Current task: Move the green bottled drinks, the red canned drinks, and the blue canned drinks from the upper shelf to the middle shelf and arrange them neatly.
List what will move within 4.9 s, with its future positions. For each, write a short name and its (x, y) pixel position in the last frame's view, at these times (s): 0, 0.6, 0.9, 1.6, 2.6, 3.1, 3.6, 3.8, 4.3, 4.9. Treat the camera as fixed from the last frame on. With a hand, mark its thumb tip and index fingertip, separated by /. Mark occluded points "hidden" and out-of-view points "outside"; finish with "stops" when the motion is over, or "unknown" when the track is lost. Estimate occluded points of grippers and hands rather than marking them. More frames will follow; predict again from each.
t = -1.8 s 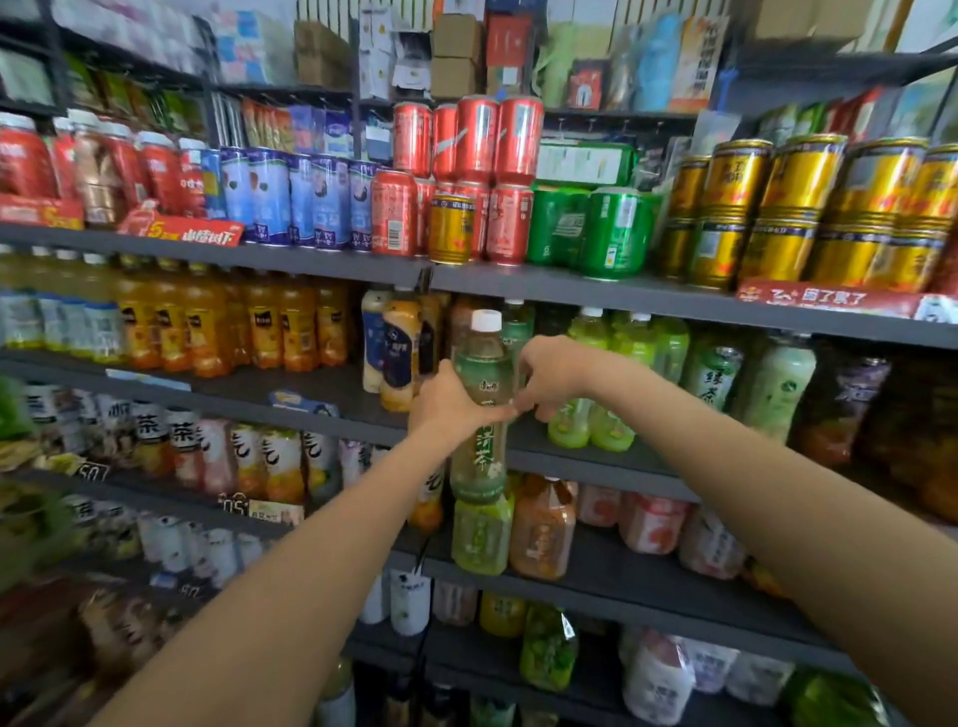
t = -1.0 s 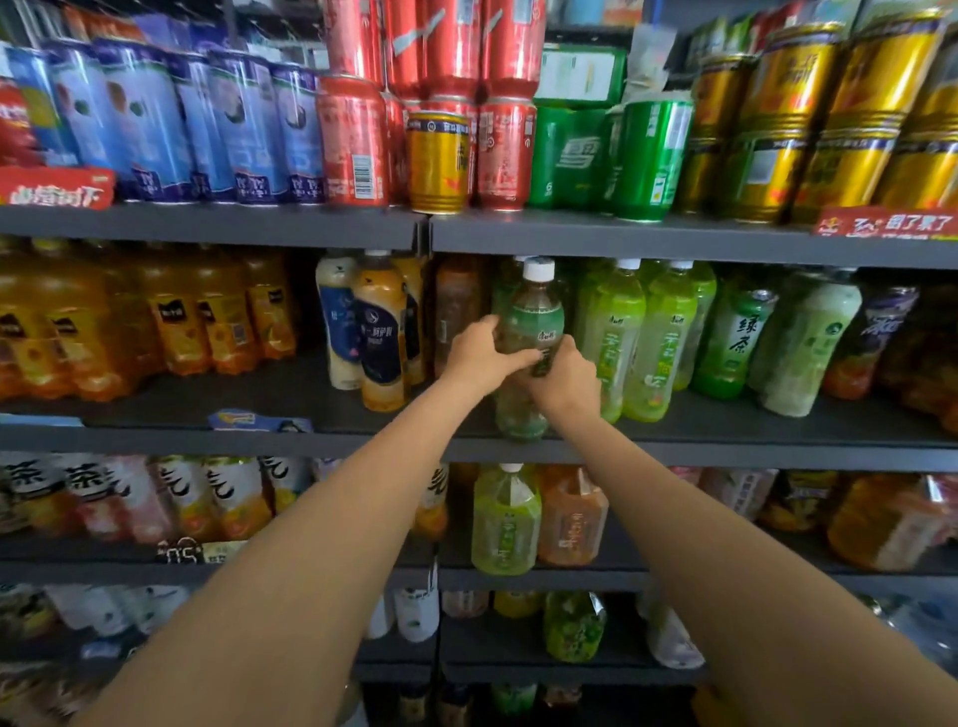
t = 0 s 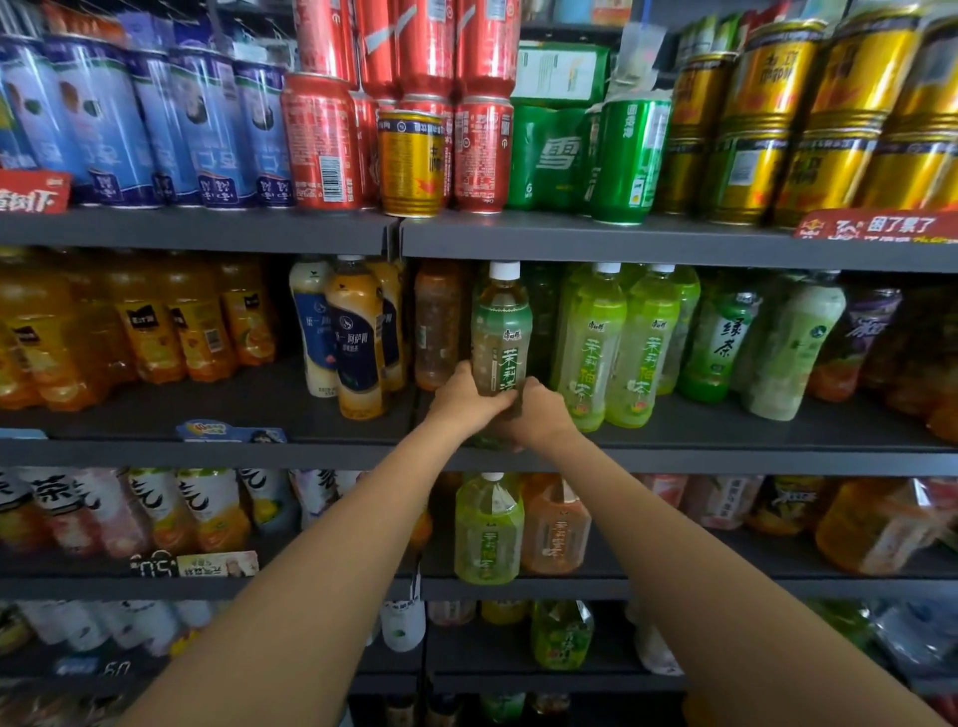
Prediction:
dark green jasmine tea bottle: (500, 351) (542, 350) (546, 346) (550, 338) (539, 325) stops
left hand: (518, 387)/(485, 365) (551, 386)/(505, 363) (554, 384)/(517, 386) (528, 391)/(524, 393) (490, 416)/(509, 368) (483, 415)/(500, 370) (476, 414)/(500, 370) (471, 412)/(500, 368) (472, 418)/(498, 368) (497, 441)/(503, 363)
right hand: (493, 420)/(515, 401) (571, 366)/(620, 361) (567, 365)/(608, 370) (592, 360)/(632, 355) (529, 413)/(527, 370) (518, 417)/(518, 382) (523, 413)/(528, 370) (522, 413)/(524, 374) (500, 411)/(517, 363) (503, 426)/(510, 372)

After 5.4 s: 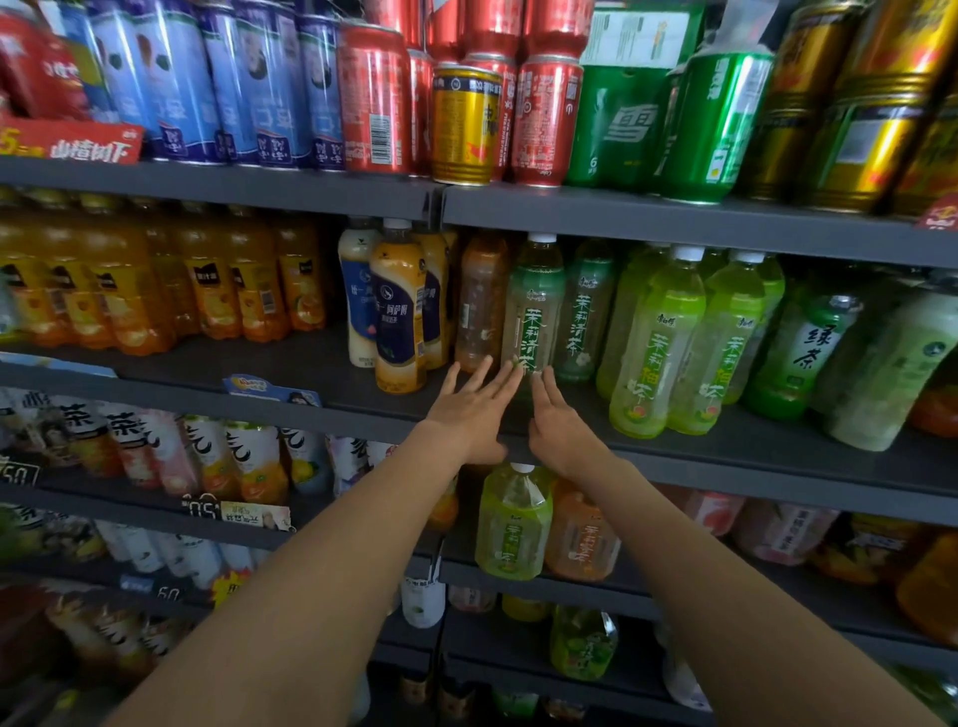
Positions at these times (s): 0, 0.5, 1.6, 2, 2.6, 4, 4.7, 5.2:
left hand: (505, 445)/(523, 363) (468, 414)/(485, 354) outside outside outside outside outside outside
right hand: (531, 425)/(537, 366) (497, 372)/(486, 341) outside outside outside outside outside outside

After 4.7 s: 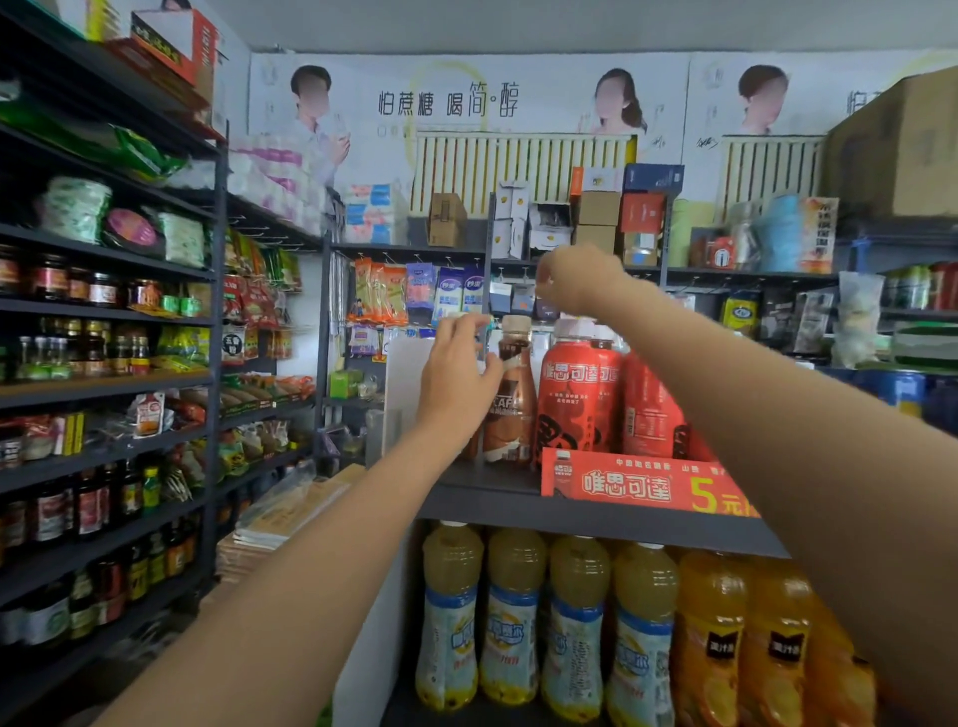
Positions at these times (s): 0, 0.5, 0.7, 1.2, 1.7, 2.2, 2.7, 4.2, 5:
brown Nescafe coffee bottle: (473, 393) (454, 387) (454, 387) (454, 387) (454, 387) (454, 387) (454, 387) (454, 387) hidden
red bottle with white cap: (579, 397) (579, 394) (597, 394) stops
left hand: (494, 348)/(489, 311) (592, 401)/(570, 346) (611, 403)/(582, 337) (614, 404)/(589, 341) (678, 400)/(684, 360) (859, 445)/(854, 383) outside outside/(908, 375) outside
right hand: (536, 282)/(538, 279) (566, 336)/(568, 316) (590, 339)/(593, 320) (672, 330)/(640, 324) (840, 330)/(785, 334) outside/(910, 364) outside outside/(946, 358) outside

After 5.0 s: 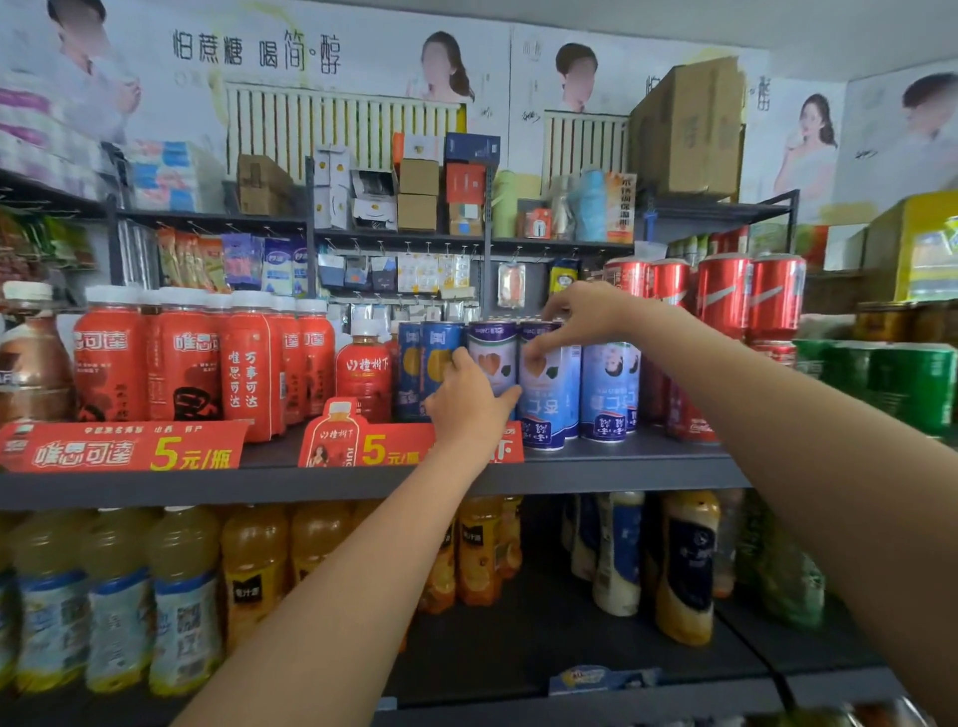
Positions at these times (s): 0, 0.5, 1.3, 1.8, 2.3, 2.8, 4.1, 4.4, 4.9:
light blue coconut drink can: (549, 385) (588, 387) (595, 387) (547, 386) (540, 388) (540, 378) (540, 378) hidden hidden
gold Red Bull can: hidden hidden hidden hidden (763, 395) (763, 395) (811, 383) outside outside
left hand: (516, 381)/(473, 360) (551, 379)/(515, 367) (555, 380)/(527, 372) (504, 376)/(482, 367) (495, 369)/(461, 340) (600, 385)/(592, 344) (828, 364)/(796, 330) outside outside
right hand: (520, 346)/(542, 324) (566, 348)/(595, 335) (581, 364)/(581, 310) (533, 363)/(533, 315) (537, 360)/(547, 322) (662, 369)/(647, 337) (822, 375)/(832, 349) outside outside

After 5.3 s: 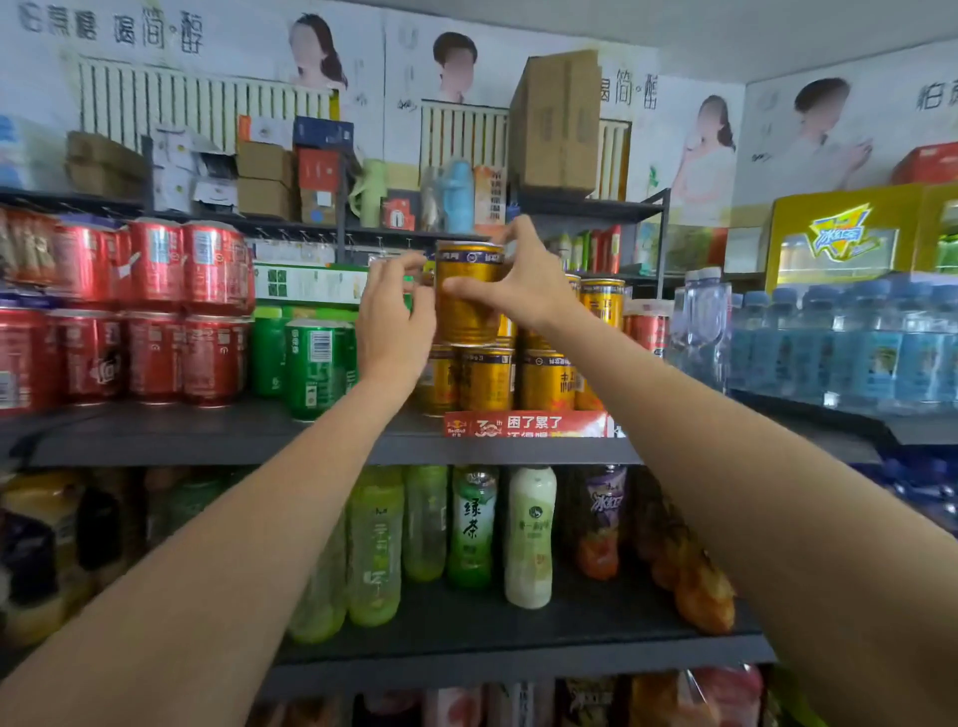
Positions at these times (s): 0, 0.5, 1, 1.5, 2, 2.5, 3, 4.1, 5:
gold Red Bull can: (469, 292) (423, 372) (423, 381) (429, 383) (429, 383) (429, 383) (429, 383) (429, 383) hidden
left hand: (417, 280)/(420, 255) (446, 387)/(413, 347) (448, 392)/(394, 353) (496, 472)/(516, 440) (589, 639)/(615, 588) (699, 637)/(713, 563) (744, 645)/(732, 555) (531, 653)/(543, 580) outside
right hand: (446, 283)/(490, 247) (405, 362)/(431, 316) (424, 367)/(427, 336) (627, 393)/(605, 360) (690, 606)/(680, 603) (770, 621)/(733, 573) (811, 597)/(775, 567) (604, 613)/(591, 560) outside

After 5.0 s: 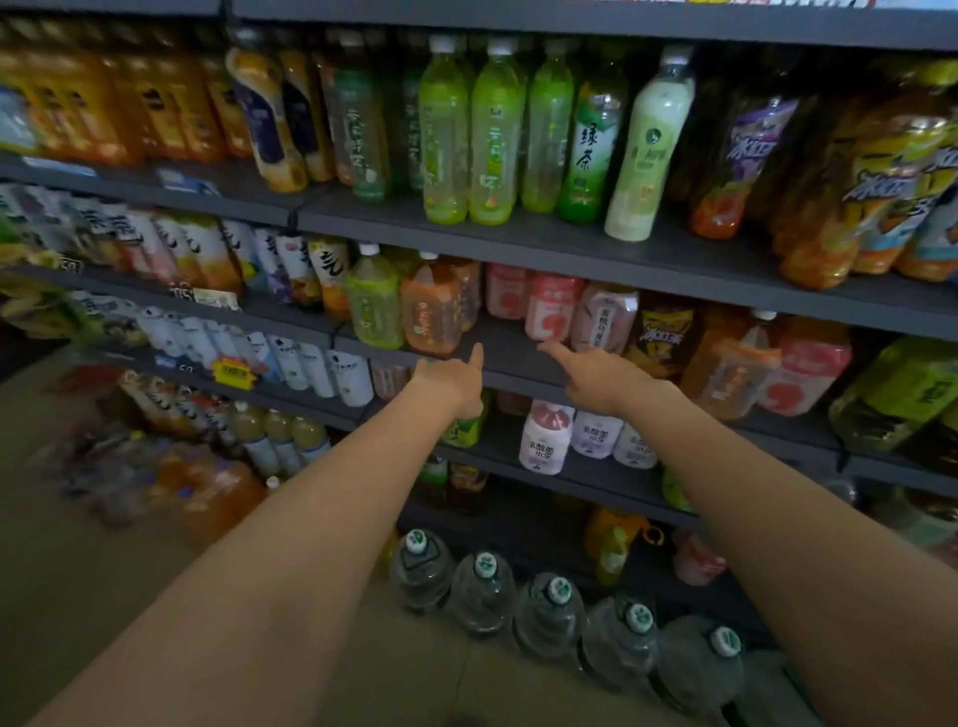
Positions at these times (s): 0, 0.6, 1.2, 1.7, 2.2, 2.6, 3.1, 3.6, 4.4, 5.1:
left hand: (475, 393)/(479, 336) (335, 405)/(313, 345) (315, 421)/(324, 369) (424, 441)/(424, 400) (431, 441)/(431, 404) (456, 453)/(467, 414) (492, 478)/(517, 441) (426, 433)/(438, 395) (244, 326)/(246, 272) (103, 307)/(87, 245)
right hand: (572, 389)/(538, 339) (432, 391)/(398, 333) (365, 441)/(353, 405) (440, 414)/(446, 386) (444, 403)/(449, 377) (476, 446)/(476, 411) (525, 481)/(536, 456) (437, 454)/(449, 440) (293, 289)/(299, 292) (180, 286)/(167, 252)

